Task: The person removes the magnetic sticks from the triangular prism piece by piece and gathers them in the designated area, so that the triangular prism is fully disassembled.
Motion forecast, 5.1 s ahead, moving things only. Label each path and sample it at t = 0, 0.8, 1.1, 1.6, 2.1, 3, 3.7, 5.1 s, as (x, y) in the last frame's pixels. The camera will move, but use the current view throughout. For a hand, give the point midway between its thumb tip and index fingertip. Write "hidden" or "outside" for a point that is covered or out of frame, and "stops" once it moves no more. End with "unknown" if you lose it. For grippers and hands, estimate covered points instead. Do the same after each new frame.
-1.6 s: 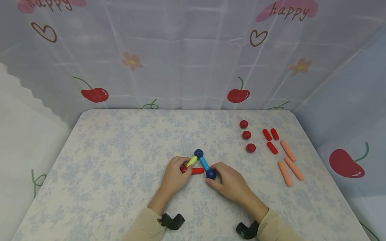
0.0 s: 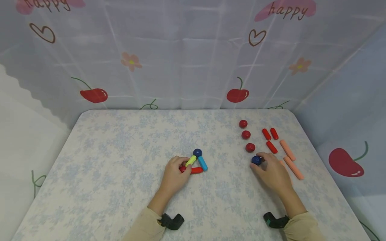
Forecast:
light blue magnetic stick: (203, 163) (203, 163) (203, 163) (203, 163) (204, 160) (208, 155) (208, 154) (272, 148)
right hand: (255, 161) (245, 154) (223, 156) (202, 157) (203, 157) (205, 154) (203, 155) (267, 146)

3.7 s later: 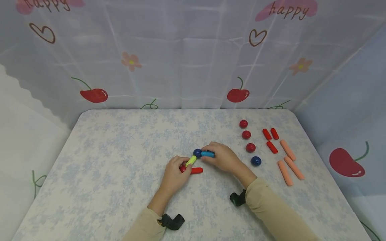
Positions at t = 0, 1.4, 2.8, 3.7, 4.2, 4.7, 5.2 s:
light blue magnetic stick: (208, 154) (273, 148) (268, 155) stops
dark blue magnetic ball: (197, 153) (197, 153) (197, 153) (203, 158) stops
right hand: (203, 155) (267, 146) (266, 146) (209, 156) (203, 161) stops

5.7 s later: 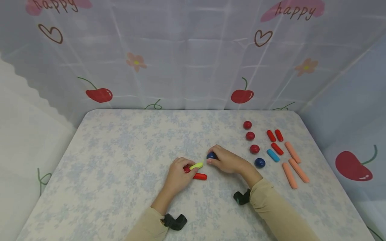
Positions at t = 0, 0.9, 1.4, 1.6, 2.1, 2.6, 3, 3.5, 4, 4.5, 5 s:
dark blue magnetic ball: (212, 157) (250, 171) (257, 171) (255, 169) (258, 172) (261, 174) stops
right hand: (209, 159) (247, 172) (254, 172) (253, 171) (255, 173) (260, 175) (260, 173) (233, 164) (210, 163) (204, 167) (207, 164)

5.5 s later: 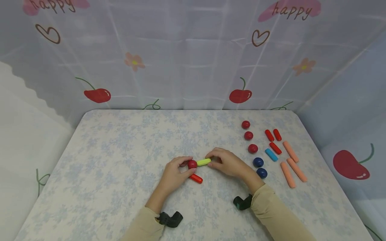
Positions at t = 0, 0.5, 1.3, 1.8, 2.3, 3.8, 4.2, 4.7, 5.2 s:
yellow-green magnetic stick: (204, 162) (204, 162) (205, 162) (212, 161) (230, 150) (289, 150) (286, 150) stops
right hand: (208, 163) (205, 164) (207, 164) (214, 163) (232, 153) (291, 152) (288, 153) stops

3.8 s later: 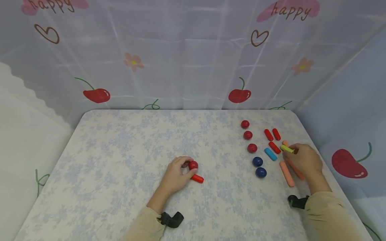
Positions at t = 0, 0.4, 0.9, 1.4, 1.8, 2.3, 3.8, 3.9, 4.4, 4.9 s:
left hand: (197, 166) (197, 165) (197, 166) (197, 165) (197, 165) (197, 165) (192, 178) stops
right hand: (290, 151) (287, 153) (286, 153) (286, 152) (287, 152) (287, 153) (205, 153) (202, 155) (196, 160) (195, 166)

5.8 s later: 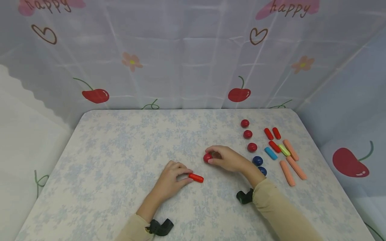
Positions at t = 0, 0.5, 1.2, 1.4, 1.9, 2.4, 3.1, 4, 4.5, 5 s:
red magnetic ball: (208, 158) (219, 152) (259, 134) (261, 135) (263, 136) (263, 137) stops
short red magnetic stick: (196, 177) (196, 177) (196, 177) (196, 177) (196, 177) (196, 177) (200, 177) (259, 193) (262, 194) (262, 194)
left hand: (195, 177) (194, 178) (194, 177) (194, 177) (194, 177) (194, 177) (199, 179) (258, 195) stops
right hand: (208, 157) (219, 152) (259, 132) (262, 133) (263, 134) (264, 135) stops

